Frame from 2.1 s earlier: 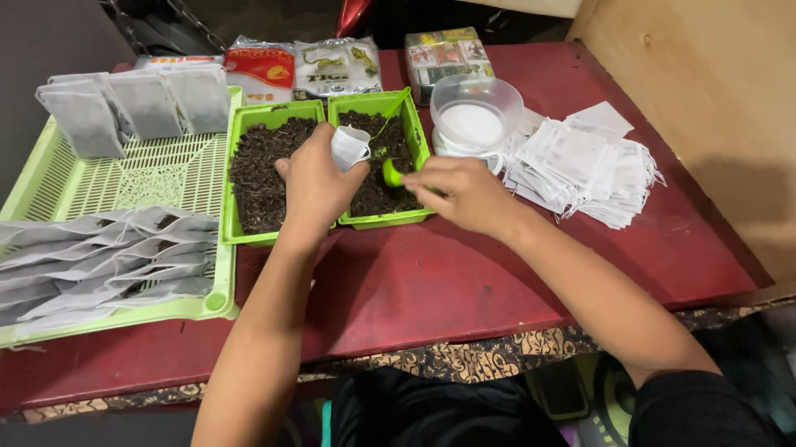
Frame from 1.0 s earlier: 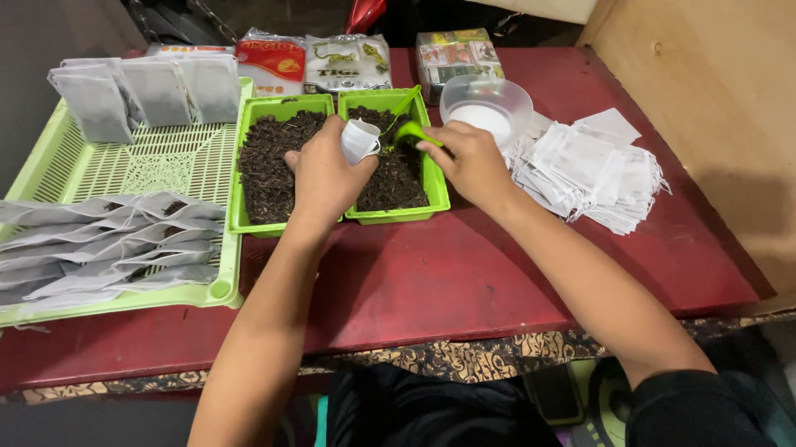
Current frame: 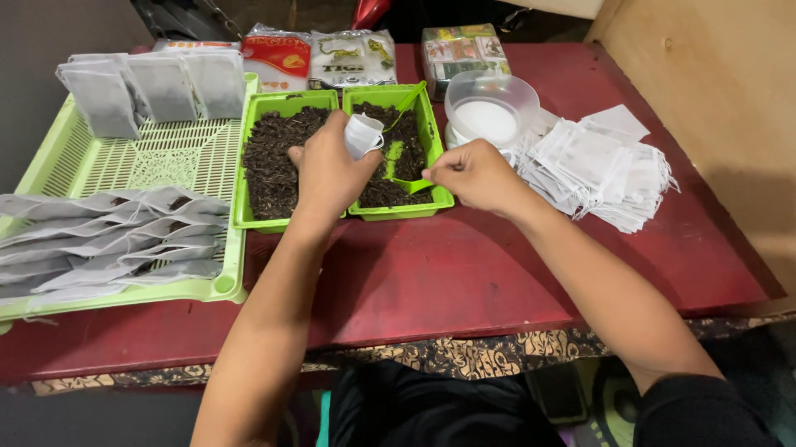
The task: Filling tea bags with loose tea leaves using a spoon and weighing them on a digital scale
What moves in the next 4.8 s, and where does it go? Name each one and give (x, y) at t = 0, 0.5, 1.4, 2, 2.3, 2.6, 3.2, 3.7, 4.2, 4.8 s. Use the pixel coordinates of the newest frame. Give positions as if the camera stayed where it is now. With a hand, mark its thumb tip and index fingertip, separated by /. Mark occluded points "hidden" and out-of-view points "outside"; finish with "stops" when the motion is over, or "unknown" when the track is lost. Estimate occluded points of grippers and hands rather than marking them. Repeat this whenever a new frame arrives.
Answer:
green plastic spoon: (412, 185) (430, 163) (425, 147) (428, 156) (428, 152) (425, 156) (421, 156) (418, 153) (424, 150) (448, 147)
white drawstring tea bag: (362, 137) (360, 137) (356, 132) (355, 133) (356, 133) (357, 133) (357, 134) (358, 134) (362, 137) (384, 156)
left hand: (377, 154)/(355, 136) (374, 153)/(352, 135) (368, 147)/(350, 134) (371, 149)/(351, 136) (370, 149)/(350, 134) (370, 148)/(351, 133) (369, 149)/(351, 134) (370, 149)/(351, 134) (373, 158)/(357, 131) (385, 184)/(376, 143)
right hand: (437, 173)/(430, 180) (442, 150)/(436, 150) (455, 134)/(443, 135) (452, 147)/(444, 142) (454, 146)/(446, 141) (451, 149)/(443, 143) (451, 149)/(442, 145) (448, 147)/(439, 143) (455, 140)/(447, 138) (484, 126)/(476, 126)

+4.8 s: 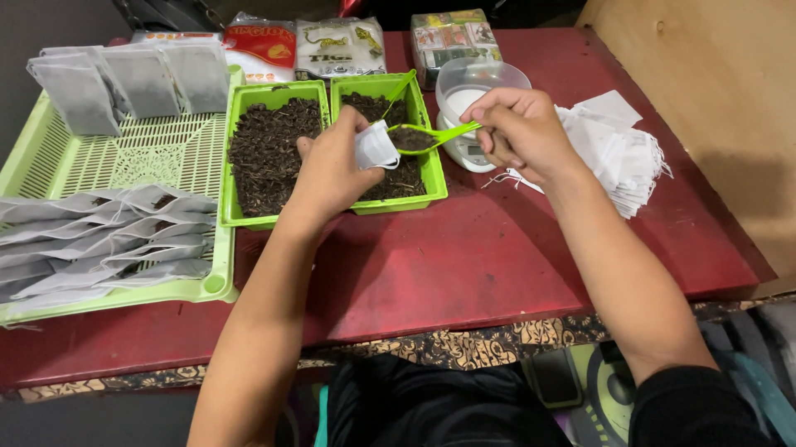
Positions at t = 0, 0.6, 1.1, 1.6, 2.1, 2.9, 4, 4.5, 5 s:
green plastic spoon: (439, 135) (389, 149) (395, 128) (420, 117) (377, 121) stops
white drawstring tea bag: (374, 147) (365, 145) (358, 134) (361, 132) (367, 133) (394, 156) (390, 184) (401, 185) (399, 187)
left hand: (377, 175)/(367, 134) (382, 164)/(362, 132) (381, 156)/(356, 128) (379, 154)/(353, 123) (385, 160)/(354, 123) (377, 133)/(394, 128) (385, 155)/(376, 173) (404, 160)/(399, 161) (424, 167)/(417, 167)
right hand: (476, 114)/(467, 114) (409, 166)/(419, 167) (419, 159)/(441, 172) (438, 136)/(458, 139) (421, 145)/(421, 144) (420, 137)/(413, 136) (419, 182)/(410, 178) (497, 145)/(489, 147) (505, 173)/(494, 169)

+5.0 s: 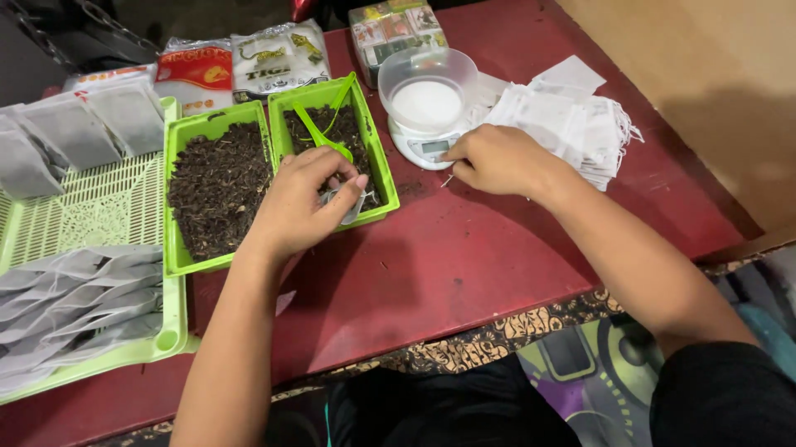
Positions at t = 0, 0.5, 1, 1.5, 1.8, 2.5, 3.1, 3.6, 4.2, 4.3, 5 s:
white drawstring tea bag: (346, 204) (350, 205) (346, 202) (343, 199) (343, 199) (343, 199) (343, 197) (343, 195) (395, 100) (413, 80) (381, 89)
left hand: (360, 183)/(354, 184) (362, 182)/(355, 183) (427, 158)/(421, 158) (547, 230)/(548, 182) (545, 226)/(543, 180) (535, 240)/(529, 206) (381, 210)/(375, 181) (318, 211)/(307, 203) (362, 93)/(353, 91) (380, 75)/(373, 70) (354, 78)/(346, 75)
right hand: (459, 168)/(448, 165) (452, 163)/(460, 174) (434, 213)/(432, 211) (439, 241)/(407, 207) (437, 236)/(404, 201) (456, 213)/(427, 205) (407, 197)/(397, 162) (349, 182)/(343, 181) (413, 68)/(409, 62) (437, 51)/(429, 46) (378, 125)/(379, 108)

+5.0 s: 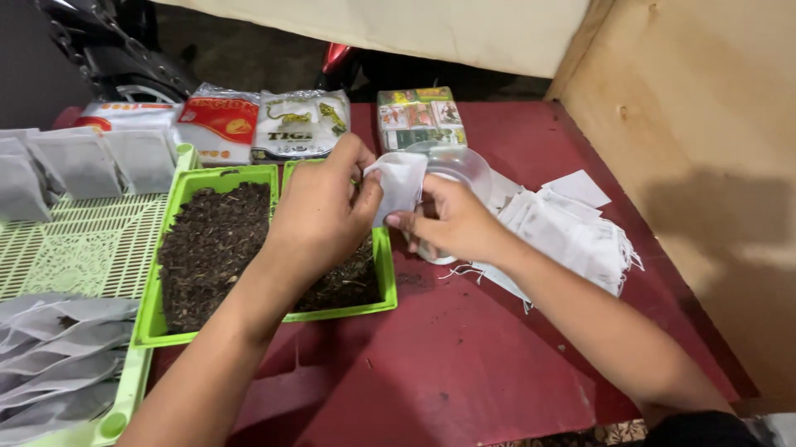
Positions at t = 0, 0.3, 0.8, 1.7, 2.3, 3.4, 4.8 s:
white drawstring tea bag: (398, 186) (371, 199) (402, 180) (448, 185) (448, 172) stops
left hand: (374, 180)/(367, 173) (345, 180)/(335, 175) (377, 170)/(376, 165) (436, 161)/(433, 143) (488, 229)/(498, 214) (515, 347)/(496, 316) (511, 264)/(492, 226)
right hand: (389, 223)/(393, 205) (373, 257)/(365, 227) (420, 177)/(420, 170) (470, 167)/(470, 161) (490, 226)/(477, 225) (453, 410)/(463, 392) (480, 265)/(475, 259)

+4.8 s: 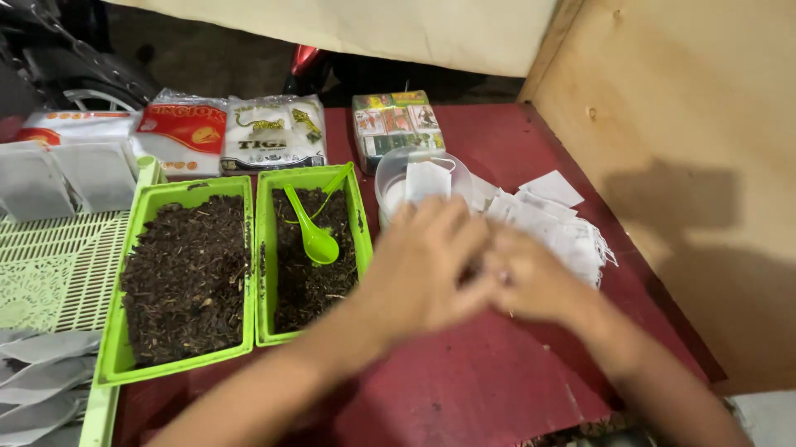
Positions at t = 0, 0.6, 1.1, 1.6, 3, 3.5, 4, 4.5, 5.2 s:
white drawstring tea bag: (428, 184) (430, 189) (433, 189) (431, 171) outside outside outside hidden hidden
left hand: (499, 275)/(478, 237) (415, 166)/(408, 156) (416, 165)/(412, 165) (415, 157)/(409, 149) outside outside/(18, 308) outside (32, 294)/(35, 328) (476, 253)/(469, 247)
right hand: (467, 275)/(461, 268) (454, 170)/(457, 174) (447, 176)/(453, 181) (448, 166)/(448, 159) outside/(8, 258) outside/(29, 318) outside/(26, 343) (51, 312)/(76, 301) (496, 252)/(494, 248)

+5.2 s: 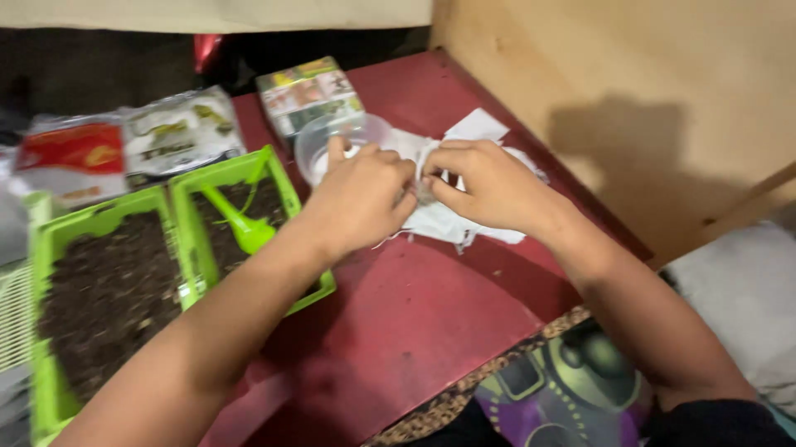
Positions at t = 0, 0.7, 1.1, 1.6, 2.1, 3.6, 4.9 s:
white drawstring tea bag: hidden (466, 175) (466, 167) (379, 198) (332, 226) (308, 248) (314, 238)
left hand: (412, 193)/(406, 191) (442, 195)/(444, 185) (438, 170)/(442, 165) (357, 208)/(345, 205) (328, 224)/(304, 226) (308, 253)/(294, 257) (314, 258)/(297, 205)
right hand: (428, 186)/(426, 184) (481, 199)/(483, 196) (490, 178)/(489, 172) (403, 189)/(384, 185) (341, 221)/(339, 219) (339, 256)/(315, 251) (345, 282)/(324, 269)

